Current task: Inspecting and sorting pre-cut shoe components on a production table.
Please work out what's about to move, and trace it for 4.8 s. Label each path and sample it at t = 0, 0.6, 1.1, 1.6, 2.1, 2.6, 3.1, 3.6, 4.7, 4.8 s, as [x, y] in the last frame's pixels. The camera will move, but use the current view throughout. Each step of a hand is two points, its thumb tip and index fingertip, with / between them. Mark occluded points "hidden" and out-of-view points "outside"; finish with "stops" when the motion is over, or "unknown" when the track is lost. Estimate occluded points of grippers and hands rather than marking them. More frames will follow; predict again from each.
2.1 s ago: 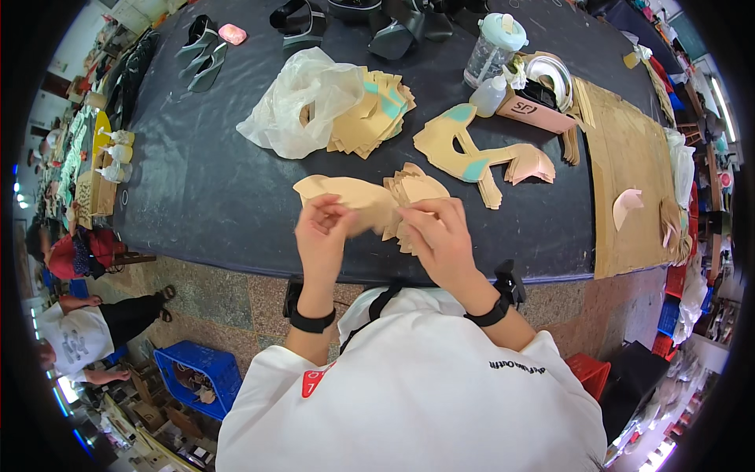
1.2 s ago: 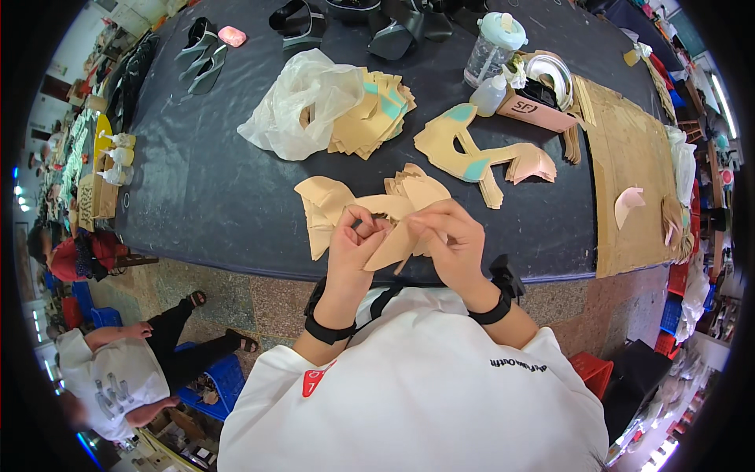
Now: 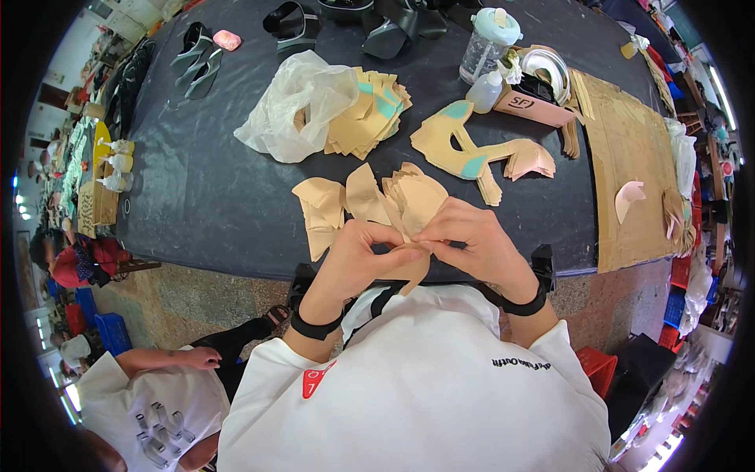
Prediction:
beige curved shoe piece: [407, 242] [406, 241] [406, 233] [413, 235] [430, 222] [425, 262] [424, 233] hidden [430, 197] [430, 197]
beige curved shoe piece: [363, 195] [363, 195] [363, 195] [363, 195] [363, 195] [363, 195] [365, 195] [433, 206] [426, 247] [426, 247]
left hand: [415, 256]/[413, 253] [412, 263]/[411, 256] [408, 239]/[410, 229] [410, 240]/[411, 230] [412, 244]/[412, 241] [414, 266]/[423, 262] [362, 212]/[347, 195] [419, 234]/[412, 224] [421, 255]/[424, 248] [421, 258]/[424, 250]
right hand: [428, 248]/[421, 236] [422, 250]/[420, 241] [429, 229]/[432, 202] [429, 239]/[415, 225] [427, 248]/[417, 231] [447, 263]/[421, 253] [440, 231]/[437, 208] [423, 227]/[422, 208] [443, 253]/[438, 242] [443, 253]/[438, 243]

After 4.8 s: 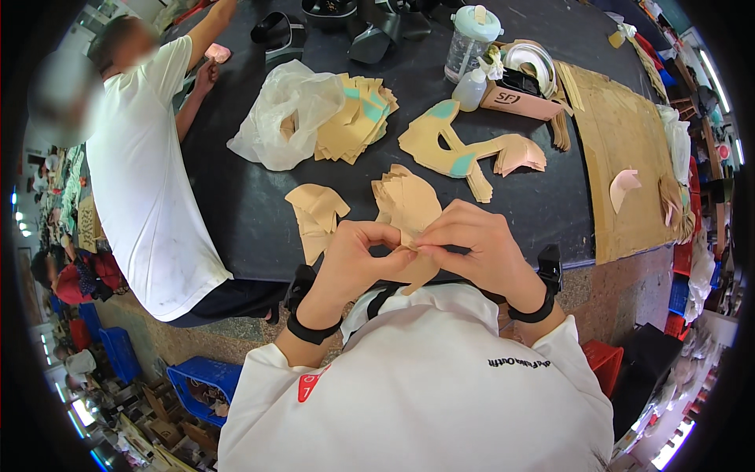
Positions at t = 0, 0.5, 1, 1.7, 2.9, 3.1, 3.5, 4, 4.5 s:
beige curved shoe piece: [412, 245] [412, 248] [412, 247] [413, 254] [403, 241] [408, 238] [428, 213] [437, 230] [432, 261]
left hand: [409, 257]/[411, 249] [409, 259]/[410, 249] [410, 261]/[411, 251] [408, 266]/[410, 254] [411, 255]/[412, 245] [409, 243]/[415, 232] [416, 239]/[415, 230] [411, 247]/[411, 247] [412, 267]/[418, 266]
right hand: [429, 250]/[423, 240] [430, 252]/[423, 241] [427, 256]/[421, 243] [431, 258]/[423, 247] [425, 253]/[420, 243] [427, 247]/[419, 226] [434, 238]/[424, 219] [425, 246]/[420, 227] [446, 249]/[422, 237]

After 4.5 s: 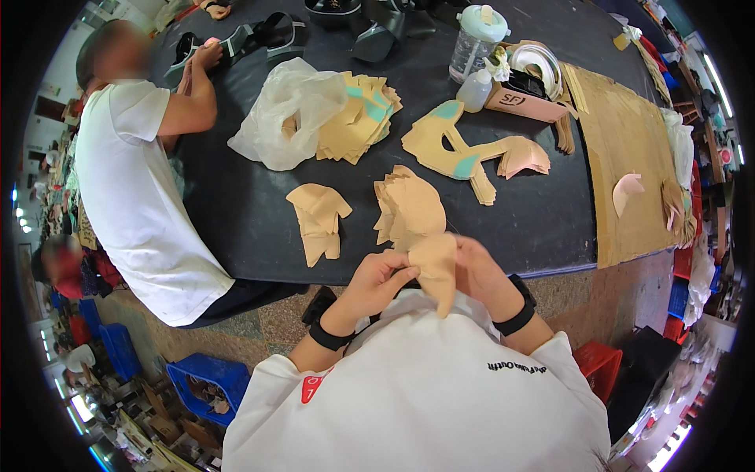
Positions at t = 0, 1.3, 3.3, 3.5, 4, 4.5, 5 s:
beige curved shoe piece: [435, 267] hidden [422, 198] stops
beige curved shoe piece: [317, 209] [368, 217] [433, 252] [436, 256] [423, 233] [412, 210] [436, 231]
left hand: [414, 272]/[421, 270] [362, 251]/[345, 234] [435, 260]/[437, 255] [437, 261]/[439, 258] [430, 245]/[427, 243] [412, 223]/[417, 231] [425, 239]/[428, 234]
right hand: [450, 255]/[426, 241] [381, 254]/[377, 243] [447, 252]/[439, 240] [452, 255]/[444, 245] [443, 242]/[437, 232] [439, 222]/[432, 202] [451, 233]/[437, 222]

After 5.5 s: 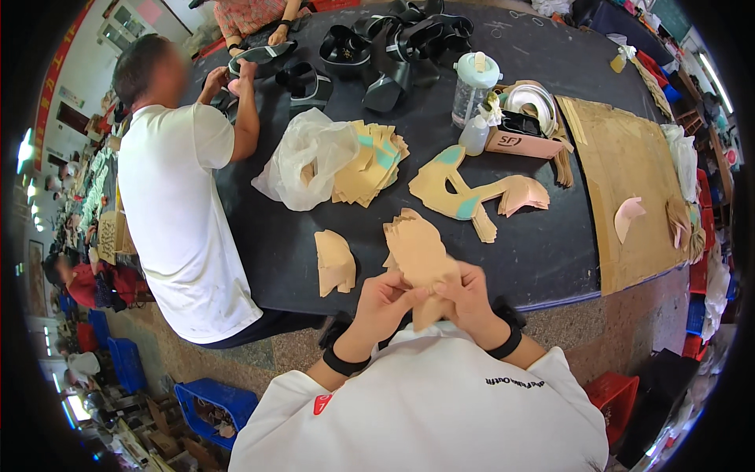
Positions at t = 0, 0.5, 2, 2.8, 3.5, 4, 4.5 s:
beige curved shoe piece: [432, 284] [421, 274] [412, 234] stops
beige curved shoe piece: [335, 257] [335, 257] [410, 283] [415, 285] [417, 282] [407, 275] [412, 275]
left hand: [418, 288]/[422, 282] [402, 291]/[410, 284] [412, 287]/[411, 285] [414, 289]/[417, 282] [415, 289]/[416, 283] [417, 280]/[412, 278] [407, 268]/[409, 265]
right hand: [434, 286]/[432, 272] [437, 278]/[426, 254] [431, 273]/[430, 261] [433, 285]/[428, 277] [433, 284]/[427, 274] [429, 276]/[426, 268] [425, 270]/[419, 261]

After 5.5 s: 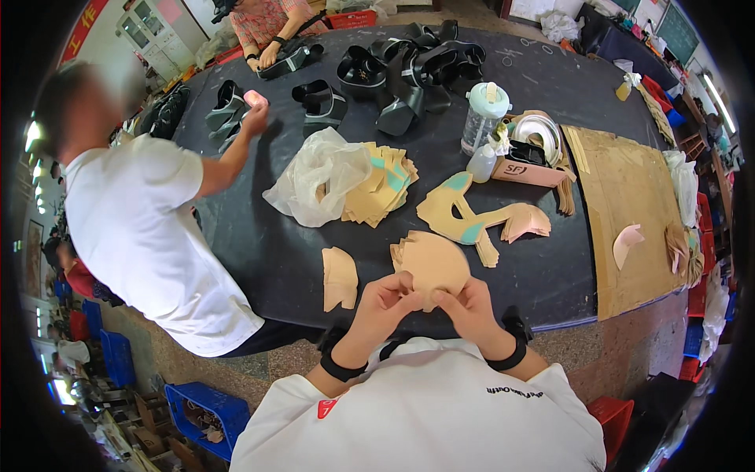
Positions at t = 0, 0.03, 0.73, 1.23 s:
beige curved shoe piece: [436, 269] [439, 270] [421, 316] [431, 302]
left hand: [422, 296]/[424, 294] [423, 295]/[424, 294] [417, 337]/[424, 324] [422, 329]/[430, 324]
right hand: [437, 297]/[427, 286] [436, 297]/[427, 286] [434, 333]/[419, 322] [446, 298]/[433, 291]

